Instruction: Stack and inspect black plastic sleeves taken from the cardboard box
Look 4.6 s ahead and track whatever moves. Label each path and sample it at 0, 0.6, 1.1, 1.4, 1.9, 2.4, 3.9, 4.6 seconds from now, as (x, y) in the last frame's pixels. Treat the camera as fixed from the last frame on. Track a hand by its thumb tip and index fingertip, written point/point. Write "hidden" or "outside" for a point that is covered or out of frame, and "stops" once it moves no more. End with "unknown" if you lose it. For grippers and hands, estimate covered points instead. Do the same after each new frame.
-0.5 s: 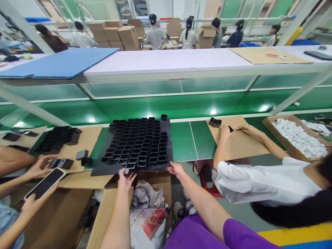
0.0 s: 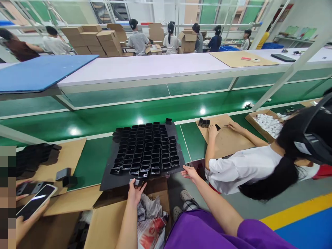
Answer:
single black plastic sleeve: (138, 183) (159, 177) (160, 177) (160, 177) (156, 178) (132, 187) (127, 176) outside
black tray of sleeves: (144, 152) (163, 148) (163, 149) (163, 149) (162, 149) (167, 151) stops
small black plastic sleeve: (169, 122) (169, 122) (169, 122) (169, 122) (169, 122) (181, 118) hidden hidden
left hand: (134, 177)/(138, 177) (155, 171)/(158, 172) (157, 170)/(159, 170) (157, 170)/(159, 170) (154, 176)/(156, 174) (132, 182)/(131, 183) (130, 168)/(126, 175) outside/(133, 238)

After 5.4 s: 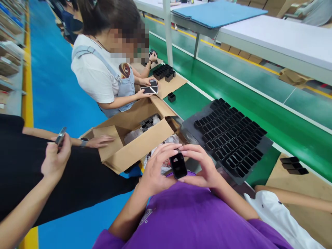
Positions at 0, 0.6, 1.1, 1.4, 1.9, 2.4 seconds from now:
single black plastic sleeve: (178, 165) (178, 164) (175, 156) (170, 155) stops
left hand: (184, 172)/(179, 153) (185, 175)/(181, 152) (177, 165)/(176, 143) (173, 166)/(170, 146) (170, 166)/(169, 149) (169, 165)/(171, 149)
right hand: (179, 181)/(182, 154) (177, 181)/(181, 152) (175, 169)/(176, 144) (171, 165)/(171, 147) (170, 163)/(169, 149) (170, 162)/(169, 149)

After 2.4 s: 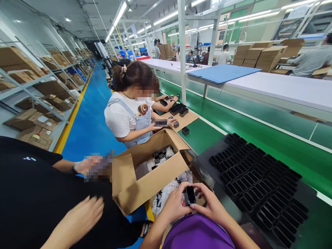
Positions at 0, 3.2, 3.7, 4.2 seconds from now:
single black plastic sleeve: (190, 196) (152, 121) stops
left hand: (190, 210)/(191, 188) (155, 120)/(151, 119) (161, 140)/(152, 135) (167, 169)/(164, 167)

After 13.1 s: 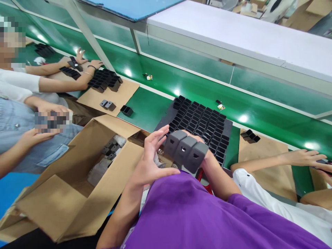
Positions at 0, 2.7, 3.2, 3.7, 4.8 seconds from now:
stack of three black sleeves: (186, 150) (179, 150) (177, 151) (175, 152) (177, 150)
right hand: (181, 149)/(175, 143) (189, 185)/(192, 133) (187, 181)/(193, 133) (176, 187)/(187, 134) (173, 176)/(189, 129)

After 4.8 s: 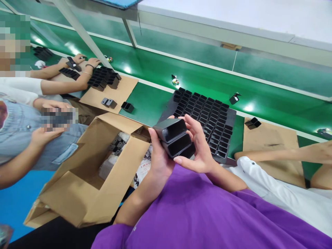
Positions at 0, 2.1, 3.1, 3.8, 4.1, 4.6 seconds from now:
stack of three black sleeves: (175, 139) (169, 145) (171, 141) (161, 141) (161, 127) (144, 102)
right hand: (172, 164)/(185, 117) (180, 162)/(184, 123) (179, 154)/(174, 138) (166, 143)/(158, 137) (163, 130)/(159, 124) (143, 104)/(143, 100)

